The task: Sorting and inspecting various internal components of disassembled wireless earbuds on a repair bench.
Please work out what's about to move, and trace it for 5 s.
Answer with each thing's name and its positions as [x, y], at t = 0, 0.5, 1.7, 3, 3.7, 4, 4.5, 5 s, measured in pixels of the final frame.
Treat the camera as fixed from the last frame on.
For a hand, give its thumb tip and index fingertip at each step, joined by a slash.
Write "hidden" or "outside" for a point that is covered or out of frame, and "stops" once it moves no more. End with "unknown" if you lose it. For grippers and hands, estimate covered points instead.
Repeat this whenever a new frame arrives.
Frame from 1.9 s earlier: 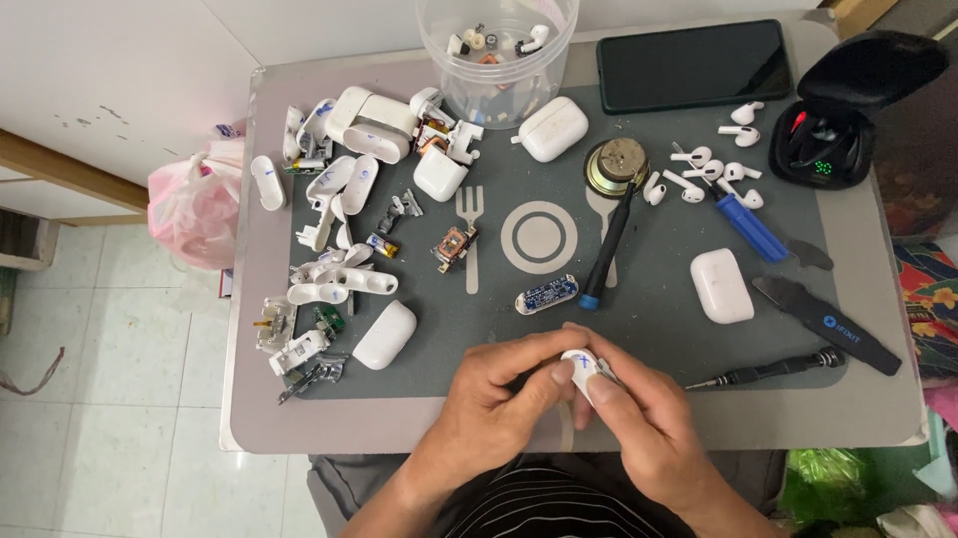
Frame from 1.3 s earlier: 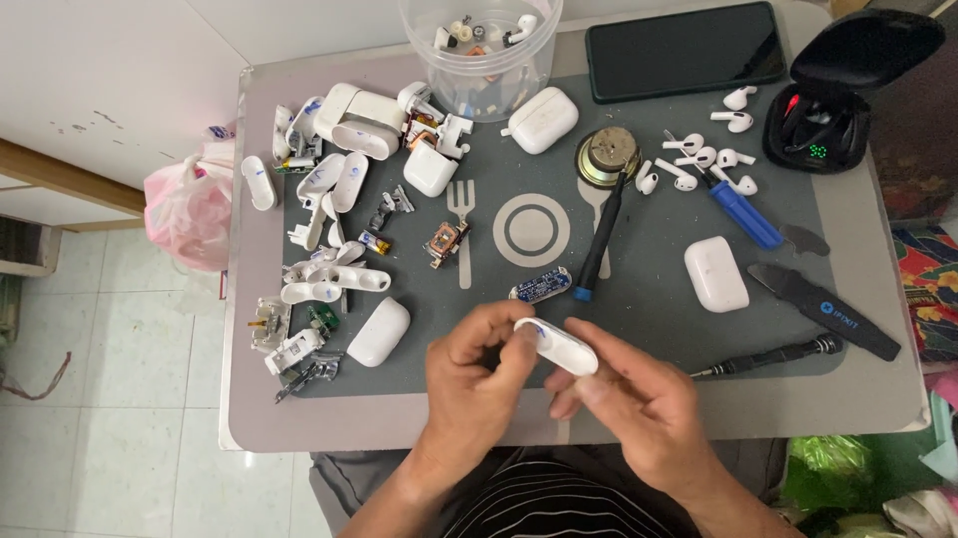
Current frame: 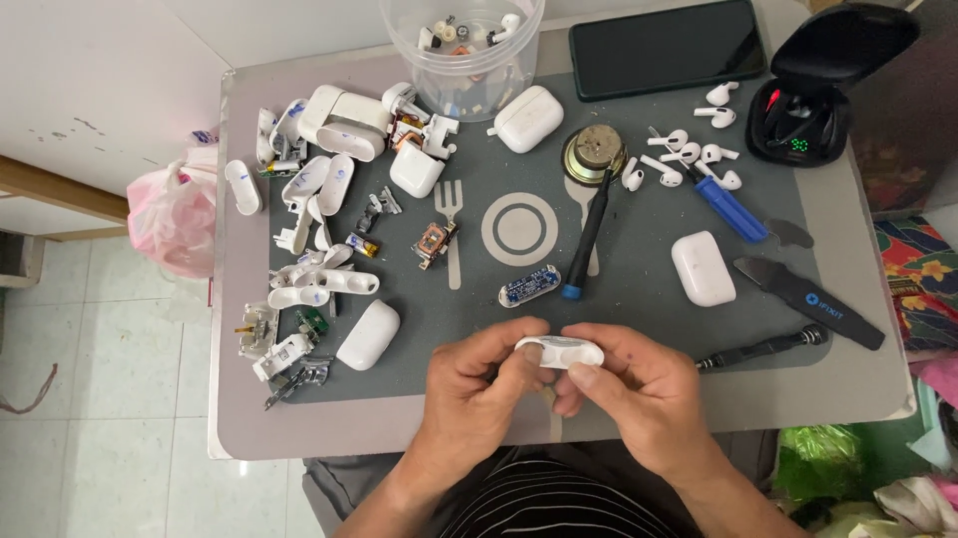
white earbud case lid with hinge: [560, 351] [543, 394] [630, 343] [593, 340] [589, 331] [571, 330] [548, 347] [535, 343]
earbud case inner assembly with blue circuit board: [528, 285] [528, 285] [539, 285] [546, 333] [547, 328] [547, 337] [530, 359] [511, 343]
left hand: [534, 349]/[547, 333] [538, 384]/[552, 398] [533, 302]/[536, 263] [560, 356]/[546, 328] [551, 349]/[551, 312] [546, 358]/[541, 315] [538, 379]/[524, 344] [512, 353]/[521, 295]
right hand: [576, 374]/[565, 335] [561, 377]/[553, 403] [639, 369]/[620, 328] [590, 373]/[596, 313] [590, 356]/[598, 295] [577, 351]/[567, 313] [562, 361]/[555, 328] [695, 294]/[718, 249]

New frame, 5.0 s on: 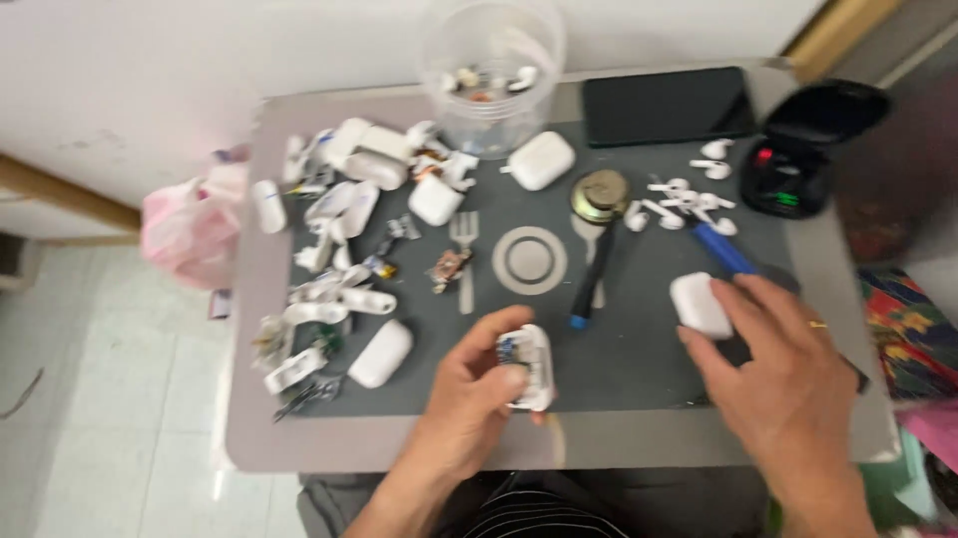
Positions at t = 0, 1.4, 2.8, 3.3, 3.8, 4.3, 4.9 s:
white earbud case lid with hinge: [543, 366] hidden hidden hidden hidden hidden [518, 359]
earbud case inner assembly with blue circuit board: [521, 365] [503, 372] [516, 367] [522, 370] [524, 371] [533, 380] [526, 375]
hollow white earbud case outer shell: [699, 305] [583, 360] [615, 381] [631, 347] [631, 359] [655, 374] [621, 393]
left hand: [523, 374]/[530, 320] [482, 333]/[534, 327] [535, 376]/[512, 322] [537, 369]/[518, 326] [535, 375]/[517, 328] [530, 393]/[522, 346] [478, 281]/[478, 246]
right hand: [692, 329]/[714, 288] [608, 375]/[594, 320] [639, 377]/[590, 336] [637, 346]/[586, 320] [645, 350]/[590, 328] [671, 375]/[645, 348] [633, 411]/[608, 361]

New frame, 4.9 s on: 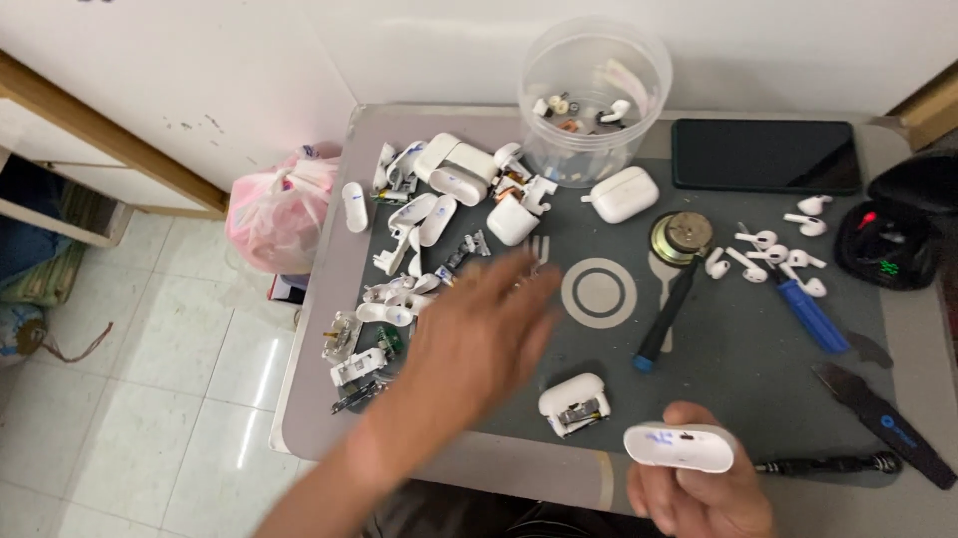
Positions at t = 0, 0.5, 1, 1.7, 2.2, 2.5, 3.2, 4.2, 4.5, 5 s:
hollow white earbud case outer shell: [680, 447] [713, 441] [733, 440] [705, 447] [690, 456] [672, 464] [665, 459] stops
small square white earbud case: [512, 220] hidden hidden [513, 269] [516, 260] [524, 247] hidden [518, 221] stops
white oval case lid: [437, 220] [437, 220] hidden hidden hidden hidden [560, 237] [487, 250] stops
white lid liner with blue marking: [412, 212] [412, 212] [412, 212] [412, 212] [412, 212] [412, 212] [412, 212] [411, 204] [390, 200] [416, 208]
left hand: [549, 312]/[554, 278] [525, 268]/[525, 250] [543, 236]/[535, 220] [522, 275]/[521, 249] [520, 268]/[531, 229] [515, 271]/[545, 217] [537, 250]/[578, 203] [412, 223]/[418, 217] [391, 209]/[398, 209] [417, 279]/[406, 253]
right hand: [692, 468]/[668, 410] [769, 445]/[718, 410] [771, 435]/[731, 412] [747, 461]/[709, 427] [724, 467]/[686, 438] [703, 476]/[666, 447] [710, 474]/[684, 448] [671, 492]/[663, 453] [703, 476]/[669, 441] [670, 505]/[671, 465]

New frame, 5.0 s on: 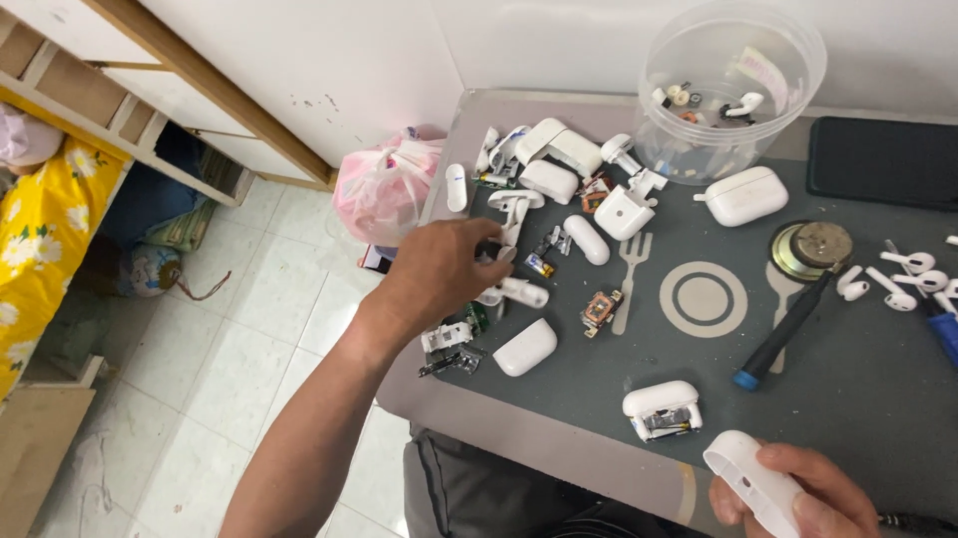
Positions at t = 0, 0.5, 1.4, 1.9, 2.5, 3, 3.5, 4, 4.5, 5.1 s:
hollow white earbud case outer shell: [756, 481] [754, 482] [750, 484] [740, 481] [733, 489] [736, 488] [732, 487] [778, 474] [806, 459] [781, 441]
white two-socket earbud tray: [522, 291] [522, 291] [503, 254] stops
copper and metal component: [600, 309] [600, 309] [600, 309] [592, 310] [583, 312] stops
left hand: [512, 262]/[503, 236] [511, 261]/[509, 226] [503, 250]/[512, 229] [581, 283]/[597, 263] [567, 336]/[584, 306] [568, 316]/[566, 298] [697, 210]/[707, 207] [682, 195]/[677, 207] [705, 260]/[698, 278] [792, 437]/[801, 442]
right hand: [753, 532]/[762, 490] [800, 512]/[766, 459] [768, 523]/[779, 481] [795, 495]/[762, 461] [786, 504]/[740, 465] [789, 507]/[746, 465] [784, 507]/[743, 462] [835, 488]/[793, 444] [850, 483]/[836, 435] [802, 469]/[793, 397]

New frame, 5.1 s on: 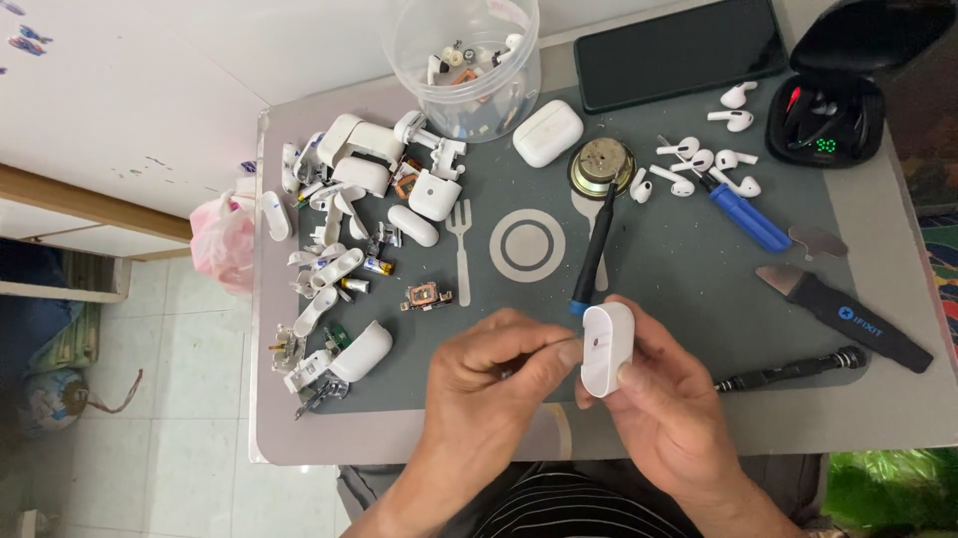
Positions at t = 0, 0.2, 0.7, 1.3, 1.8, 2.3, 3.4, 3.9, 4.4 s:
hollow white earbud case outer shell: [608, 348] [611, 346] [612, 350] [613, 351] [607, 349] [629, 352] [636, 353] [619, 349] [655, 321]
left hand: [579, 348]/[583, 350] [585, 353]/[593, 354] [588, 354]/[588, 358] [575, 360]/[564, 394] [561, 371]/[562, 403] [578, 382]/[567, 390] [622, 363]/[601, 380] [598, 358]/[608, 367] [591, 370]/[595, 332]
right hand: [626, 367]/[611, 303] [628, 369]/[613, 307] [626, 376]/[615, 312] [620, 383]/[616, 317] [626, 368]/[606, 316] [656, 337]/[610, 324] [661, 367]/[645, 317] [647, 354]/[630, 316] [683, 315]/[658, 295]

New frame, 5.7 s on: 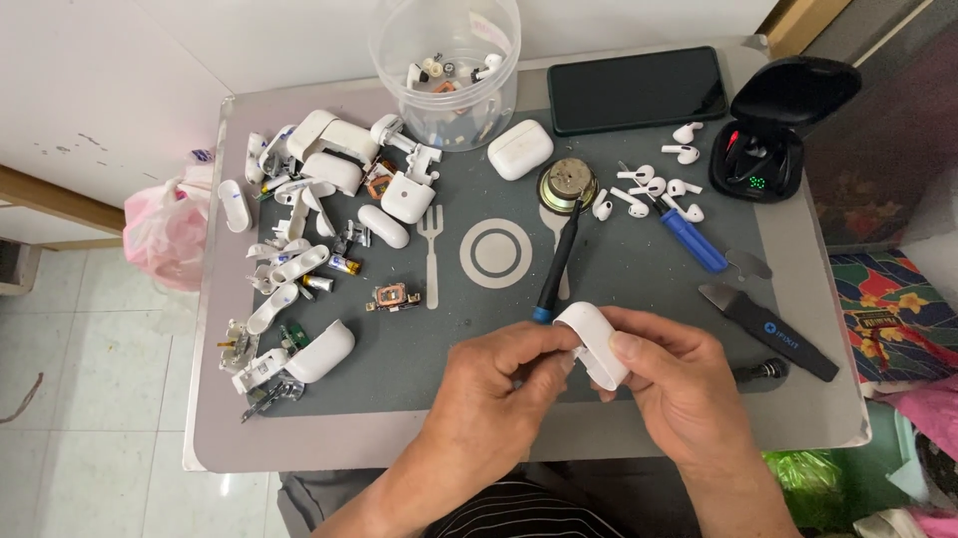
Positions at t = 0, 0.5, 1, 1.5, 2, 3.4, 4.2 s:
white earbud case lid with hinge: hidden hidden hidden hidden hidden [481, 346] [463, 374]
earbud case inner assembly with blue circuit board: hidden hidden hidden hidden hidden [492, 369] [463, 356]
hollow white earbud case outer shell: [591, 344] [587, 343] [588, 340] [587, 342] [586, 343] [563, 350] [564, 348]
left hand: [570, 359]/[589, 347] [566, 344]/[529, 366] [561, 328]/[538, 351] [568, 339]/[560, 367] [567, 338]/[566, 372] [508, 387]/[481, 321] [443, 330]/[489, 359]
right hand: [618, 341]/[598, 315] [611, 344]/[594, 315] [613, 337]/[594, 312] [609, 341]/[596, 312] [609, 339]/[591, 311] [585, 353]/[573, 305] [585, 350]/[574, 305]

